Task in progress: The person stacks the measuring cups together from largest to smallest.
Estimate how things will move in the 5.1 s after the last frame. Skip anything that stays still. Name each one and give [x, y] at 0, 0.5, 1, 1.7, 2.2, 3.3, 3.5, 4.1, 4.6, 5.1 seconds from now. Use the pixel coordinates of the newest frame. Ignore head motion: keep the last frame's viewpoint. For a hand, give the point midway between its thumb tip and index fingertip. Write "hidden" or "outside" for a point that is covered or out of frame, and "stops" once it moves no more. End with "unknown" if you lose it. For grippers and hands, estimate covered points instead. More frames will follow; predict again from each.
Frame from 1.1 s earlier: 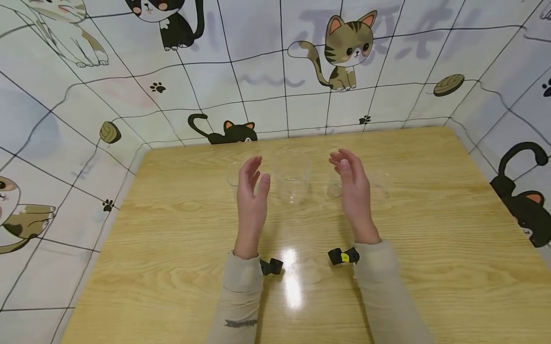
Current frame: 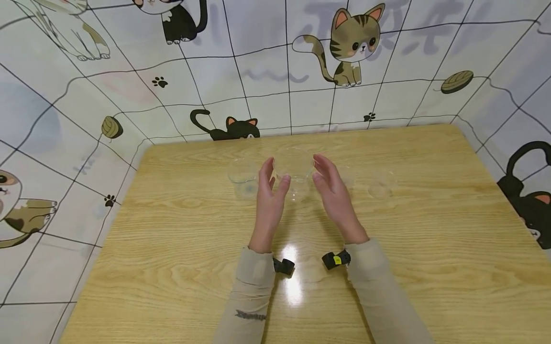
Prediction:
largest clear measuring cup: [295, 176] [295, 176] [296, 177] [297, 185] [297, 186] [297, 186] [298, 187] [297, 189] [298, 192] [300, 193]
left hand: [283, 167] [286, 171] [288, 177] [292, 182] [290, 181] [284, 179] [283, 180] [295, 185] stops
right hand: [319, 165] [316, 166] [312, 175] [312, 183] [308, 185] [308, 187] [308, 188] [307, 193] stops

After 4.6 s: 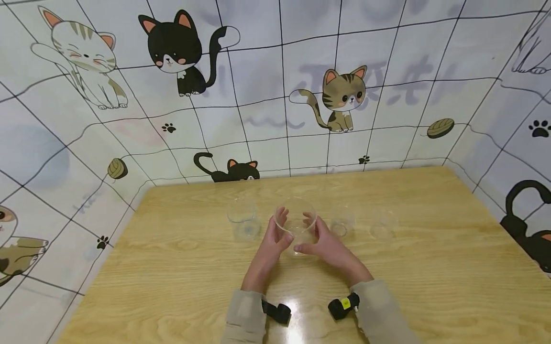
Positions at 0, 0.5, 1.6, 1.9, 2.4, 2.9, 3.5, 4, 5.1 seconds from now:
left hand: [292, 218] [292, 218] [280, 203] [268, 200] [239, 199] [228, 199] [236, 200] [245, 203] [244, 207]

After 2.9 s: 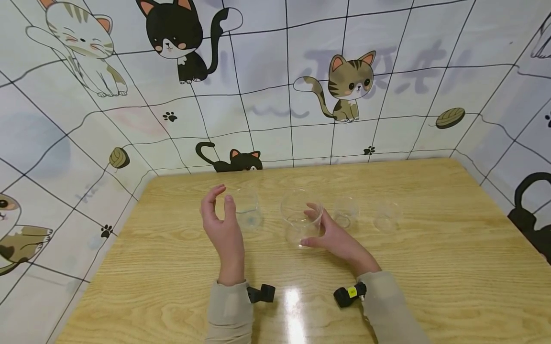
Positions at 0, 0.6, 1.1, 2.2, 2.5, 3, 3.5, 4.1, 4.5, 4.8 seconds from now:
second-largest clear measuring cup: [247, 208] [247, 208] [247, 208] [247, 208] [247, 208] [247, 208] [248, 209] [263, 210] stops
left hand: [230, 191] [239, 192] [248, 195] [246, 199] [246, 200] [245, 200] [245, 201] [261, 202] stops

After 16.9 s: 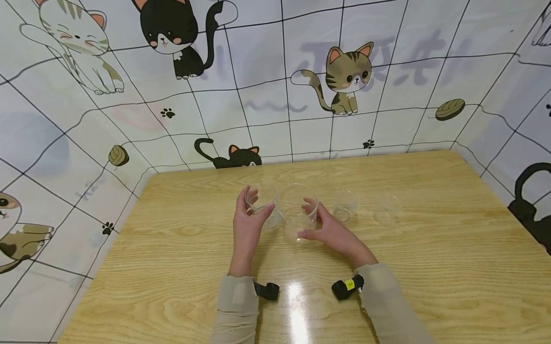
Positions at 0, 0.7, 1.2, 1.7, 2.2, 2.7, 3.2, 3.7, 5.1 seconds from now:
second-largest clear measuring cup: [264, 204] [262, 202] [260, 200] [258, 198] [257, 196] [256, 195] [253, 194] stops
left hand: [264, 195] [261, 192] [260, 190] [258, 188] stops

